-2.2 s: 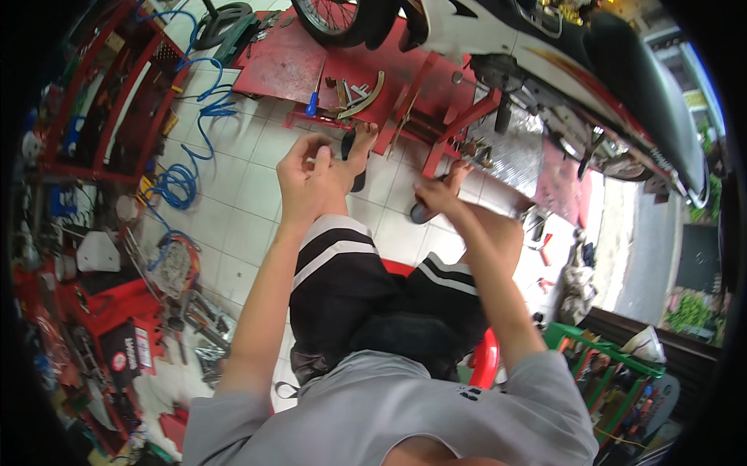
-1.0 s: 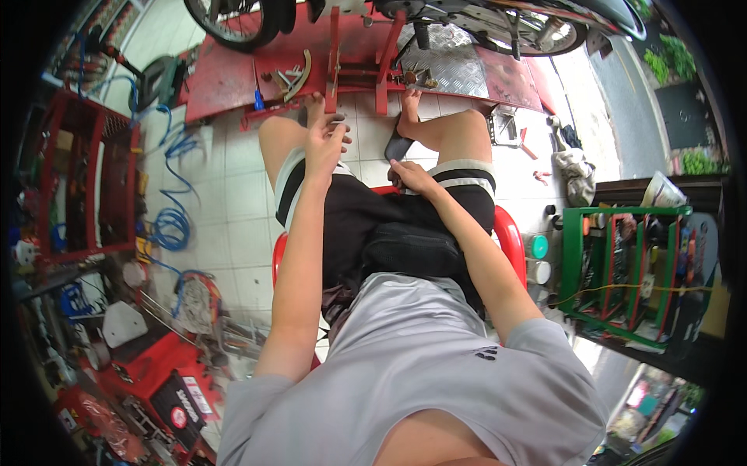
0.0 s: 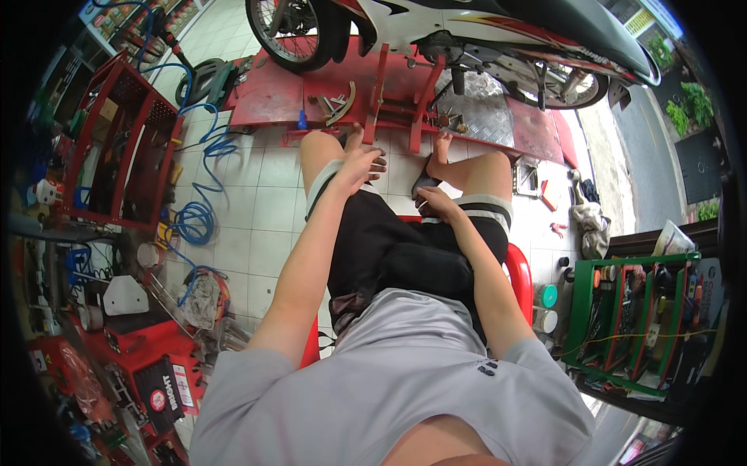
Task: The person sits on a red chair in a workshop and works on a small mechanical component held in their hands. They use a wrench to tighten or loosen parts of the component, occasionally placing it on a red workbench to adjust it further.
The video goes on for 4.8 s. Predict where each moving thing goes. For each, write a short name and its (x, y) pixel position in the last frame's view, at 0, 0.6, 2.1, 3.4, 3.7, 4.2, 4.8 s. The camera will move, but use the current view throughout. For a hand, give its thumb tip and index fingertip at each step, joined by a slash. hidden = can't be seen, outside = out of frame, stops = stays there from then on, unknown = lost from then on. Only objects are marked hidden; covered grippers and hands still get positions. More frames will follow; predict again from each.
long flat brass-colored metal bar: (378, 103) (378, 103) (378, 103) (378, 103) (378, 103) (392, 112) (394, 116)
left hand: (379, 150)/(382, 154) (159, 22)/outside unknown
right hand: (416, 188)/(414, 198) (666, 184)/(664, 133) unknown

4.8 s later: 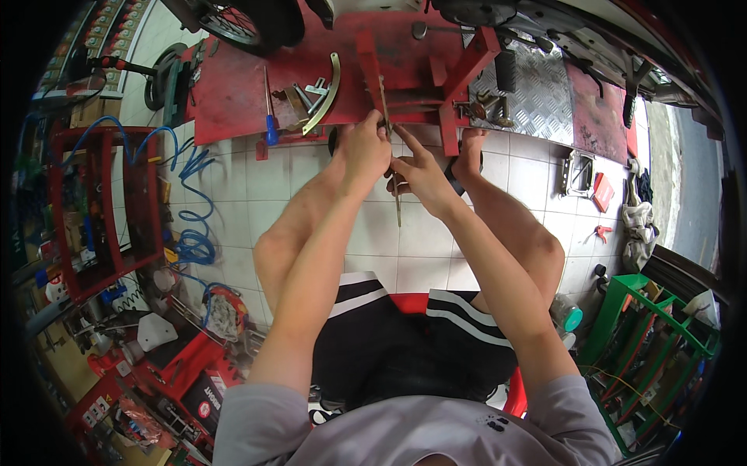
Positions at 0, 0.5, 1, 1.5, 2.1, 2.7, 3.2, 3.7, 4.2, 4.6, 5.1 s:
long flat brass-colored metal bar: (391, 151) (392, 152) (394, 151) (392, 151) (394, 155) (381, 143) (361, 130) (368, 132) (372, 135) (378, 137) (391, 155)
left hand: (382, 126)/(383, 124) (382, 121)/(382, 126) (376, 113)/(383, 132) (373, 116)/(378, 122) (395, 132)/(390, 129) (385, 126)/(380, 123) (375, 114)/(364, 113) (379, 117)/(366, 116) (382, 118)/(368, 116) (383, 120)/(369, 117) (396, 140)/(384, 131)
right hand: (390, 160)/(397, 129) (392, 162)/(397, 132) (394, 163)/(398, 131) (393, 164)/(397, 133) (396, 168)/(399, 130) (379, 161)/(387, 127) (371, 148)/(374, 130) (372, 150)/(380, 132) (375, 153)/(384, 126) (385, 152)/(383, 139) (465, 162)/(467, 158)

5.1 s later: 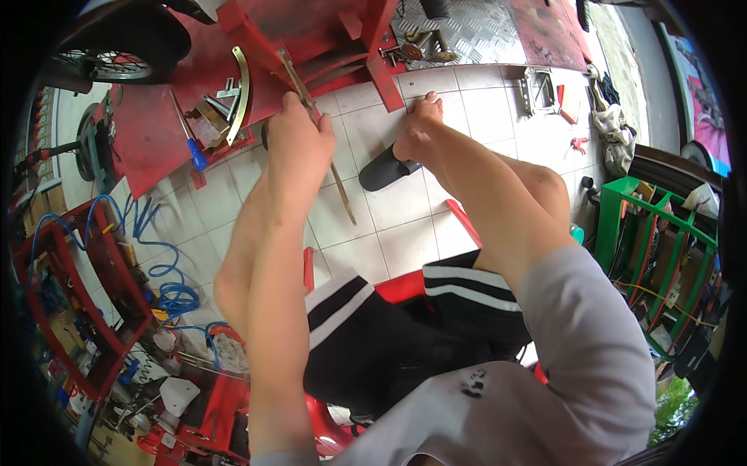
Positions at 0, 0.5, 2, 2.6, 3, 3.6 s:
small metal bolt: hidden hidden (408, 65) (324, 105) (322, 103) (319, 100)
left hand: (322, 118)/(305, 113) (322, 129)/(301, 107) (306, 112)/(301, 105) (327, 117)/(311, 112) (317, 101)/(311, 113) (319, 100)/(310, 109)
right hand: (412, 114)/(414, 109) (412, 83)/(411, 83) (414, 51)/(408, 55) (329, 107)/(319, 96) (320, 101)/(327, 101) (322, 98)/(322, 93)

